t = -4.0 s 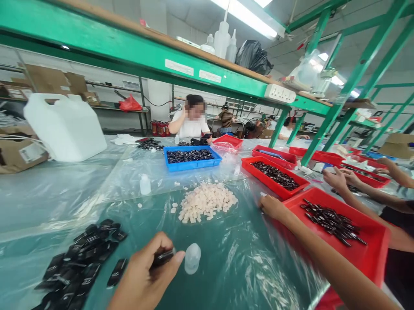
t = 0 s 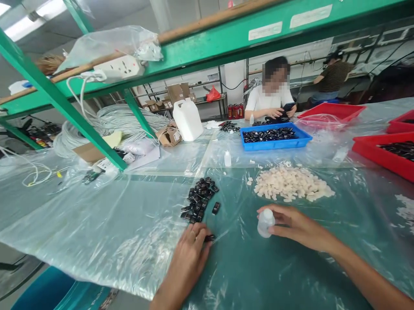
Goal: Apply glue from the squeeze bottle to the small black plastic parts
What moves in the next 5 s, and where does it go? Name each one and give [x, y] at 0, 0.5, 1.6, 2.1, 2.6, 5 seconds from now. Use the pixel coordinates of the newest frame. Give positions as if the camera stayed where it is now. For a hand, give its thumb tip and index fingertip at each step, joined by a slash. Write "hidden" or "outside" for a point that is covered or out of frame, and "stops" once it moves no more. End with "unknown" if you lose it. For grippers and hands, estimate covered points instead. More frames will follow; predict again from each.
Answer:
translucent glue squeeze bottle: [265, 223] [273, 218] [287, 226] [288, 218] [290, 211] hidden
small black plastic part: [208, 238] [245, 207] [252, 216] [253, 218] [243, 213] hidden
left hand: [212, 238]/[213, 238] [247, 209]/[254, 200] [246, 215]/[255, 206] [247, 217]/[256, 206] [247, 207]/[256, 210] unknown
right hand: [266, 227]/[256, 214] [267, 228]/[262, 210] [283, 234]/[275, 208] unknown

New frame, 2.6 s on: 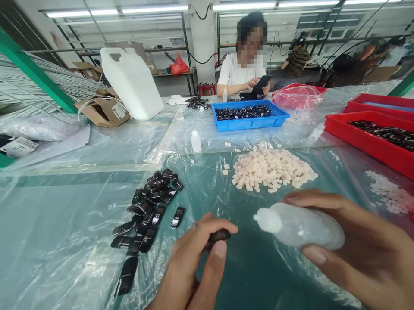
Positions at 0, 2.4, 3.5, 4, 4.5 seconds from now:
translucent glue squeeze bottle: [301, 227] hidden hidden hidden [247, 242]

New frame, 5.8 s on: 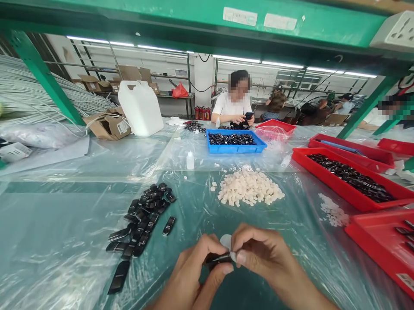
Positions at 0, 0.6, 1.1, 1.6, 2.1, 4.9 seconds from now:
small black plastic part: [219, 258] [222, 272] [226, 276] [217, 261] [208, 248] hidden
small off-white insert: [233, 256] [235, 271] [237, 275] hidden hidden hidden
left hand: [229, 257]/[227, 267] [233, 275]/[231, 281] unknown
right hand: [234, 253]/[234, 260] [232, 269]/[236, 274] [237, 260]/[242, 254] [309, 206]/[309, 200] [249, 238]/[249, 243] [268, 200]/[268, 205]

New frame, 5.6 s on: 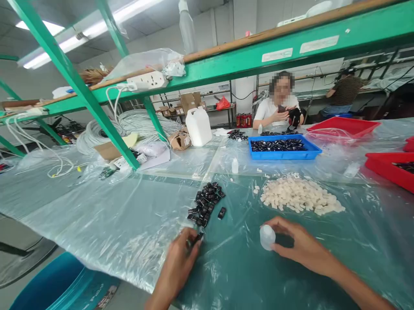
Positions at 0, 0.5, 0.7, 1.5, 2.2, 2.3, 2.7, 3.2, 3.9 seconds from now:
translucent glue squeeze bottle: [267, 237] [290, 211] [290, 215] [296, 221] [300, 224] [300, 225] [299, 225] [301, 224] [304, 222]
small black plastic part: [193, 241] [268, 208] [263, 208] [265, 213] stops
left hand: [203, 236]/[201, 238] [267, 204]/[264, 203] [264, 210]/[264, 205] [258, 218]/[270, 207] [261, 219]/[271, 210] [262, 219]/[271, 210] [263, 219]/[272, 210] [263, 220]/[272, 210] [262, 220]/[272, 214]
right hand: [267, 241]/[264, 233] [291, 212]/[287, 208] [287, 219]/[285, 209] [298, 229]/[290, 211] [298, 227]/[291, 211] [297, 229]/[291, 213] [299, 230]/[291, 212] [301, 228]/[295, 215] [302, 221]/[300, 212]

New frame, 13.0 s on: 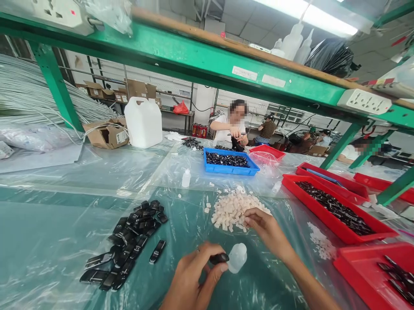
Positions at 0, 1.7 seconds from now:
right hand: [244, 218]/[244, 220] [294, 208]/[296, 204]

